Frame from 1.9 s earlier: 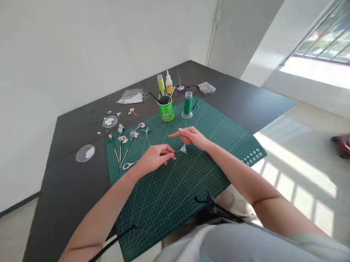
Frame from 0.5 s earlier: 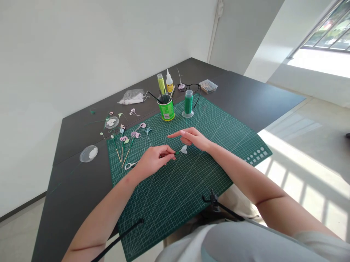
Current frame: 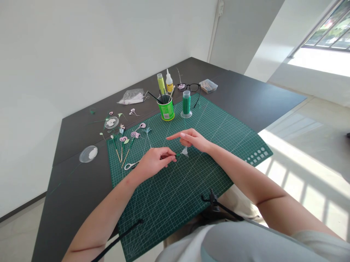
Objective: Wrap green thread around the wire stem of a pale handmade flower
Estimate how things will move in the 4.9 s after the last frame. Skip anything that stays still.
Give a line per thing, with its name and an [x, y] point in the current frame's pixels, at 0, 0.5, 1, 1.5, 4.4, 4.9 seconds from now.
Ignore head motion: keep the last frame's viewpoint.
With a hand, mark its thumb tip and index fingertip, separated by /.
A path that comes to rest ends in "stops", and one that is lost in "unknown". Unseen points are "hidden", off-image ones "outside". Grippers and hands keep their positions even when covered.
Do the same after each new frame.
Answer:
pale blue handmade flower on a dark stem: [179, 154] [177, 151] [168, 140] [155, 133] [137, 128] [144, 130]
left hand: [176, 157]/[176, 160] [174, 154]/[175, 154] [166, 143]/[168, 138] [161, 136]/[158, 135] [141, 132]/[140, 132] [147, 135]/[146, 135]
right hand: [178, 134]/[166, 141] [177, 130]/[168, 140] [178, 130]/[171, 145] [187, 132]/[193, 133] unknown

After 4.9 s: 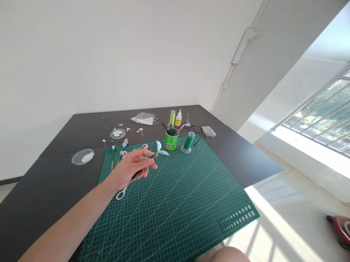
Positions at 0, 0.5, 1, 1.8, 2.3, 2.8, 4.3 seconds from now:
pale blue handmade flower on a dark stem: [155, 155] [157, 158] [160, 163] [156, 157] [152, 145] [152, 148] [174, 127]
left hand: [156, 161]/[154, 159] [159, 162]/[157, 162] [162, 166]/[160, 167] [157, 160]/[156, 162] [154, 147]/[151, 151] [151, 149]/[150, 153] [169, 130]/[166, 128]

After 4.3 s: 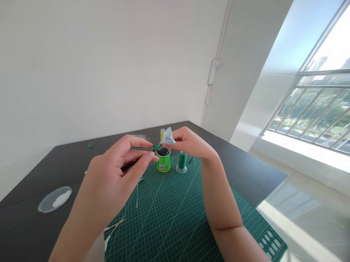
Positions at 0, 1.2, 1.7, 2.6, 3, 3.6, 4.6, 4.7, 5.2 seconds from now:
pale blue handmade flower on a dark stem: [157, 148] [157, 146] [156, 147] [151, 139] [147, 139] [168, 167] [163, 149] [155, 141] [148, 138]
left hand: [150, 151]/[149, 150] [149, 152]/[155, 151] [151, 152]/[157, 149] [147, 144]/[151, 143] [144, 144]/[147, 144] [161, 170]/[166, 174] [154, 154]/[157, 159] [147, 148]/[149, 152] [142, 144]/[144, 147]

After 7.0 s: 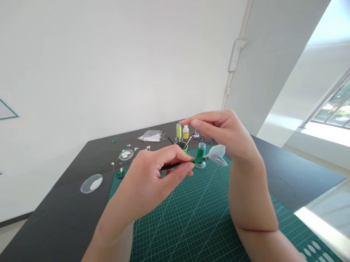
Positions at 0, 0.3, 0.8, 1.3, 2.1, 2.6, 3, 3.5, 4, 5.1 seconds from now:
pale blue handmade flower on a dark stem: [199, 160] [200, 162] [163, 128] [163, 126] [161, 125] [182, 150] [190, 163] [192, 167] [192, 165] [181, 146]
left hand: [189, 163]/[192, 173] [188, 163]/[192, 169] [155, 134]/[161, 132] [159, 134]/[165, 133] [158, 132]/[163, 132] [177, 154]/[179, 154] [182, 167]/[182, 175] [185, 170]/[182, 180] [186, 169]/[185, 177] [176, 149]/[175, 154]
right hand: [188, 121]/[178, 126] [187, 124]/[179, 129] [179, 138]/[175, 146] [192, 111]/[192, 115] [182, 150]/[174, 160] [197, 147]/[183, 158] [189, 131]/[179, 139] [183, 132]/[173, 140] [182, 130]/[172, 137] [178, 132]/[174, 138]

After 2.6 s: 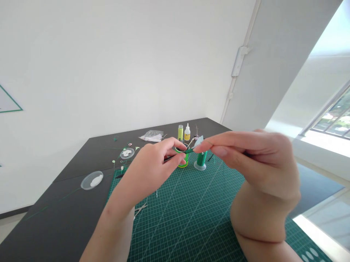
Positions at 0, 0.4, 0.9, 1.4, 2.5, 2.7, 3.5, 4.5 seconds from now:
pale blue handmade flower on a dark stem: [188, 151] [195, 164] [198, 168] [197, 166] [189, 147] [185, 140] [192, 163] [196, 163]
left hand: [183, 154]/[184, 155] [188, 168]/[187, 175] [191, 171]/[187, 180] [192, 169]/[190, 177] [183, 150]/[182, 155] [178, 143]/[177, 146] [184, 164]/[183, 172] [189, 166]/[187, 173]
right hand: [207, 148]/[194, 159] [198, 132]/[187, 140] [191, 133]/[181, 141] [190, 131]/[180, 138] [186, 133]/[180, 139] [185, 140]/[181, 145] [196, 139]/[183, 139] [194, 133]/[182, 134]

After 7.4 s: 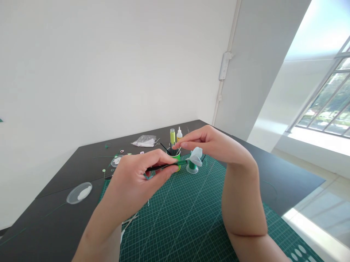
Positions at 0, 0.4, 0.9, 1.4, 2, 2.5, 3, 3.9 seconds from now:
pale blue handmade flower on a dark stem: [181, 163] [168, 146] [160, 138] [157, 136] [155, 135] [158, 136] [167, 147] [177, 162]
left hand: [172, 165]/[175, 169] [163, 151]/[165, 148] [159, 143]/[155, 147] [158, 142]/[154, 145] [155, 139]/[153, 142] [157, 141]/[154, 143] [164, 151]/[163, 154] [171, 165]/[171, 171]
right hand: [178, 147]/[174, 154] [180, 160]/[173, 166] [194, 118]/[192, 111] [169, 139]/[155, 139] [164, 131]/[164, 136] [161, 156]/[148, 135] [172, 159]/[166, 169] [168, 133]/[165, 139]

